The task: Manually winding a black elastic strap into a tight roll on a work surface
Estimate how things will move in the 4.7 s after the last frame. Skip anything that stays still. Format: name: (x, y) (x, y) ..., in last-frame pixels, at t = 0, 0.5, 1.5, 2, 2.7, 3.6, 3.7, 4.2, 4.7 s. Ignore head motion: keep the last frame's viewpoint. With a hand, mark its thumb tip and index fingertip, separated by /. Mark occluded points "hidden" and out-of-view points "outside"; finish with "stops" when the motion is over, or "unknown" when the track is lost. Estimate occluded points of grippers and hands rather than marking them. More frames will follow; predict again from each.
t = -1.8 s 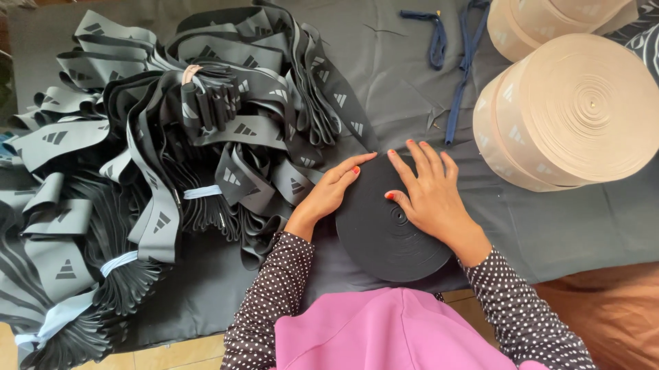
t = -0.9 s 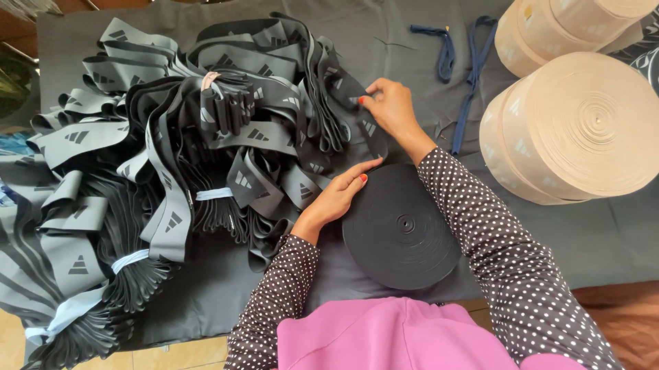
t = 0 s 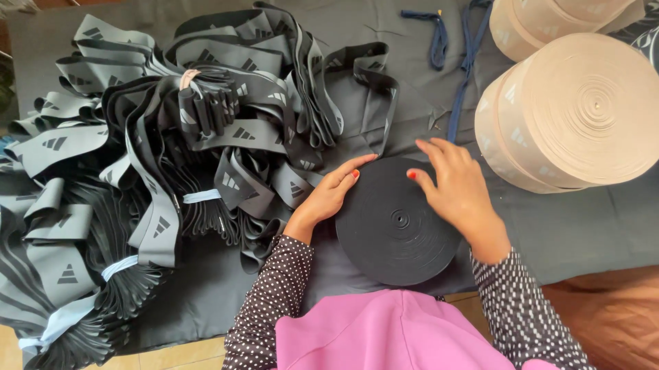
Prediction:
left hand: (358, 174)/(376, 156) (359, 173)/(376, 159) (343, 161)/(354, 140) (326, 159)/(375, 155) (358, 171)/(375, 157) stops
right hand: (414, 170)/(419, 141) (409, 189)/(416, 155) (362, 209)/(363, 159) (366, 215)/(364, 168) (398, 184)/(406, 148) (413, 185)/(430, 151) (411, 184)/(427, 149) (392, 182)/(393, 143) (397, 185)/(412, 142)

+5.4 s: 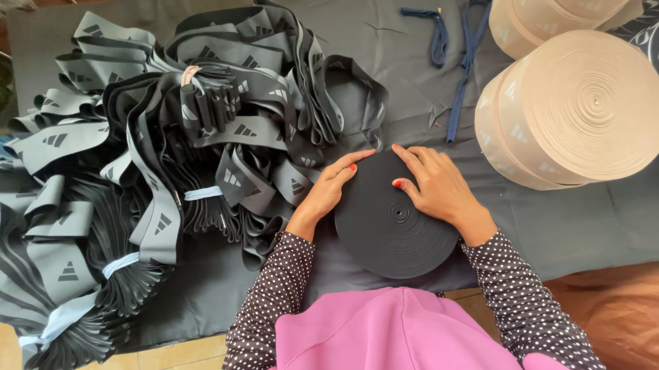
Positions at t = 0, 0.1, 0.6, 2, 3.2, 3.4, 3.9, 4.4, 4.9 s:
right hand: (393, 182)/(395, 145) (386, 185)/(387, 143) (405, 182)/(420, 144) (408, 189)/(426, 151) (405, 187)/(420, 150) (399, 187)/(407, 149) (381, 189)/(377, 151) (407, 188)/(420, 152) (396, 181)/(396, 139)

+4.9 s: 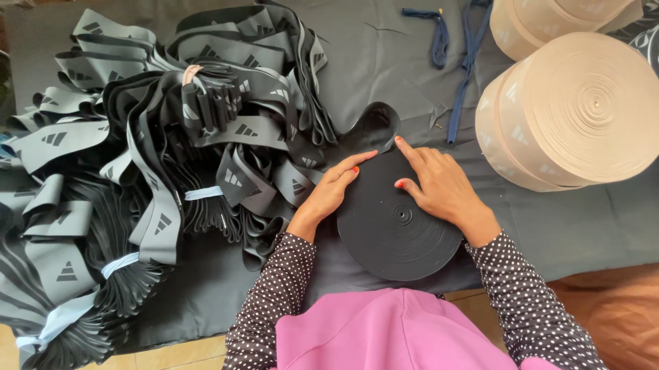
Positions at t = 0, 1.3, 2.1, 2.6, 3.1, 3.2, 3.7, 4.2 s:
right hand: (397, 182)/(398, 140) (390, 184)/(390, 141) (402, 180)/(413, 149) (391, 179)/(393, 145) (400, 190)/(413, 152) (399, 189)/(413, 151) (389, 191)/(387, 151) (396, 187)/(406, 143)

